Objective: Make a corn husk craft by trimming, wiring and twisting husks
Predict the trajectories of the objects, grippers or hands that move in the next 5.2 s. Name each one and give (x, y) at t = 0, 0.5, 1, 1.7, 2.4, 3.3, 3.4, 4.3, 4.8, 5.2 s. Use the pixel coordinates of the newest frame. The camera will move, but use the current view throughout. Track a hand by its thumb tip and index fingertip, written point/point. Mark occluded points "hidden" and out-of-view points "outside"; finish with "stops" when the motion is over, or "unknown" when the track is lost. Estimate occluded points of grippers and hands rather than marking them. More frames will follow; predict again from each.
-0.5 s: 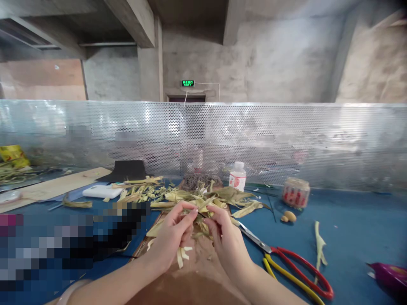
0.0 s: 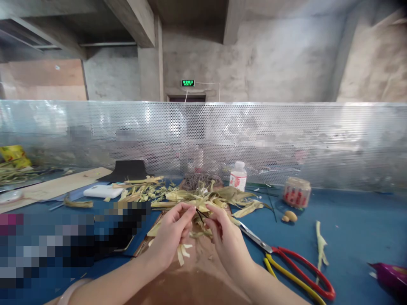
bundle of corn husk strips: (196, 218) (197, 219) (196, 220) (195, 224) (193, 228) (190, 244) (188, 243) (191, 232) stops
black tying cord: (201, 214) (205, 214) (203, 216) (198, 218) (199, 225) (206, 241) (206, 234) (199, 222) stops
left hand: (195, 207)/(193, 215) (197, 209)/(195, 217) (198, 210)/(198, 216) (196, 208)/(190, 220) (198, 214)/(194, 223) (213, 233)/(207, 238) (208, 224)/(203, 232) (200, 213)/(189, 225) (201, 214)/(195, 225) (199, 212)/(191, 223)
right hand: (210, 221)/(206, 208) (208, 220)/(207, 210) (204, 224)/(206, 234) (206, 228)/(208, 241) (211, 221)/(214, 236) (211, 217)/(207, 228) (209, 217)/(206, 225) (209, 227)/(204, 229) (204, 229)/(203, 237) (207, 230)/(206, 241)

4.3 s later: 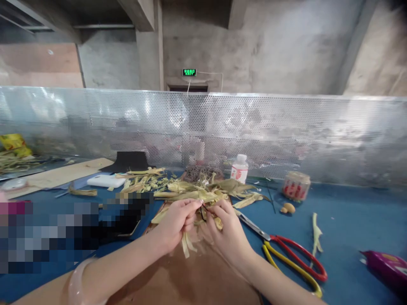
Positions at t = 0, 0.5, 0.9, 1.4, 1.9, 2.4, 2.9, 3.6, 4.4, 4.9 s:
bundle of corn husk strips: (195, 220) (197, 223) (196, 221) (196, 222) (197, 230) (208, 227) (200, 219) (195, 228) (193, 233) (191, 234)
black tying cord: (202, 212) (204, 214) (203, 214) (205, 214) (213, 230) (220, 237) (211, 219) (204, 219) (201, 219) (202, 216)
left hand: (203, 203)/(192, 214) (204, 204)/(198, 214) (202, 203)/(194, 212) (202, 204)/(197, 211) (213, 219)/(207, 224) (215, 230)/(210, 232) (205, 205)/(201, 215) (206, 206)/(201, 216) (209, 211)/(197, 221) (205, 209)/(199, 219)
right hand: (212, 216)/(206, 218) (207, 219)/(205, 226) (209, 219)/(208, 229) (210, 216)/(212, 229) (217, 208)/(219, 215) (218, 216)/(225, 225) (212, 215)/(216, 224) (208, 222)/(212, 237) (208, 219)/(203, 213) (210, 220)/(204, 218)

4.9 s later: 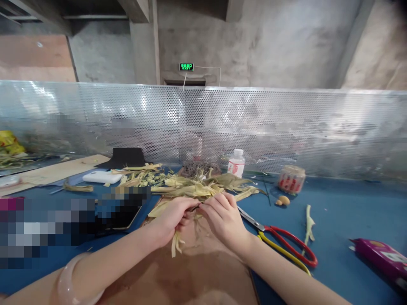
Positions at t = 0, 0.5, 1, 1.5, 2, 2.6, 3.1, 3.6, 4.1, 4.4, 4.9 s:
bundle of corn husk strips: (186, 225) (193, 221) (201, 217) (202, 210) (203, 208) (203, 210) (202, 208) (201, 207) (200, 208) stops
black tying cord: (197, 207) (199, 231) (208, 225) (198, 231) stops
left hand: (199, 200)/(194, 210) (191, 215)/(198, 221) (204, 209)/(203, 213) (202, 239)/(201, 227) (192, 231)/(198, 225) (201, 228)/(200, 229) (202, 230)/(202, 235) (202, 231)/(201, 237) (202, 230)/(202, 233) (202, 229)/(202, 233) (203, 227)/(201, 229)
right hand: (204, 211)/(199, 209) (197, 225)/(199, 231) (199, 214)/(201, 222) (199, 232)/(198, 236) (200, 240)/(197, 237) (214, 227)/(208, 230) (206, 222)/(208, 223) (203, 222)/(205, 222) (208, 232)/(212, 235) (205, 229)/(206, 230) (209, 228)/(206, 233)

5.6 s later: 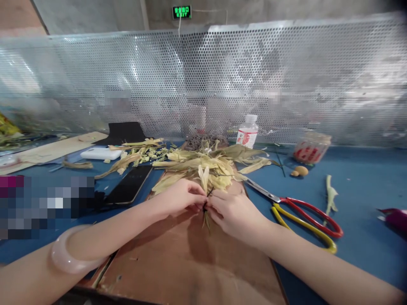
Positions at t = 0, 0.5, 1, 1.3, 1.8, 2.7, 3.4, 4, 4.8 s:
left hand: (211, 200)/(208, 202) (210, 201)/(208, 203) (207, 212)/(208, 203) (207, 211)/(209, 203) (206, 210)/(208, 203) (205, 209)/(209, 203) (203, 206)/(204, 195) (207, 202)/(206, 197) (209, 215)/(202, 210)
right hand: (211, 206)/(211, 210) (219, 217)/(212, 219) (221, 214)/(209, 216) (221, 212)/(206, 212) (220, 208)/(216, 215) (213, 207)/(215, 210) (211, 207)/(209, 211) (213, 206)/(213, 210) (213, 208)/(215, 211)

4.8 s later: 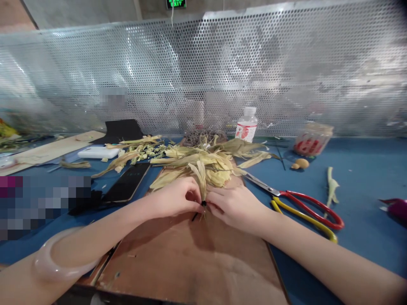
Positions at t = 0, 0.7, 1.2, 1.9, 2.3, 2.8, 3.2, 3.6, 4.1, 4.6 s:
black tying cord: (203, 203) (205, 203) (205, 197) stops
left hand: (206, 210)/(200, 206) (205, 213)/(202, 209) (200, 204)/(200, 203) (201, 193)/(207, 193) (200, 193)/(206, 194) (200, 191)/(204, 193) (198, 191)/(203, 193) (194, 190)/(203, 193) (192, 192)/(200, 193) (188, 192)/(196, 196)
right hand: (210, 203)/(213, 207) (212, 202)/(213, 205) (215, 199)/(213, 200) (215, 195)/(211, 195) (215, 195)/(209, 196) (210, 195)/(207, 198) (209, 196)/(209, 199) (211, 193)/(212, 198) (218, 195)/(216, 198) (223, 196)/(219, 198)

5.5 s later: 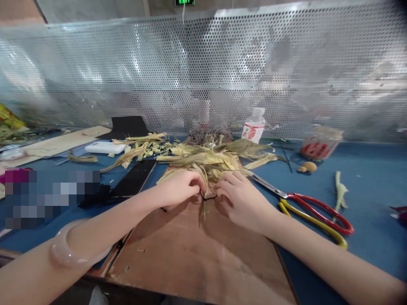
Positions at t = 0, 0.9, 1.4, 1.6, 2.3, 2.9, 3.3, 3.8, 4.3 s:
bundle of corn husk strips: (203, 180) (208, 182) (207, 180) (207, 180) (209, 181) (209, 183) (208, 181) (211, 182) (212, 187)
black tying cord: (205, 198) (209, 192) (211, 194) (210, 193) (211, 192) (210, 195) (209, 193) (213, 190) (214, 192)
left hand: (197, 188)/(204, 192) (206, 179)/(209, 183) (209, 195)/(205, 200) (208, 191)/(205, 198) (208, 189)/(204, 197) (196, 195)/(199, 201) (203, 190)/(200, 192) (205, 189)/(211, 190) (205, 192)/(215, 188)
right hand: (222, 197)/(218, 195) (217, 193)/(216, 196) (216, 196)/(215, 194) (217, 196)/(217, 194) (219, 194)/(223, 198) (220, 200)/(225, 205) (221, 196)/(221, 196) (225, 191)/(215, 193) (221, 195)/(212, 194)

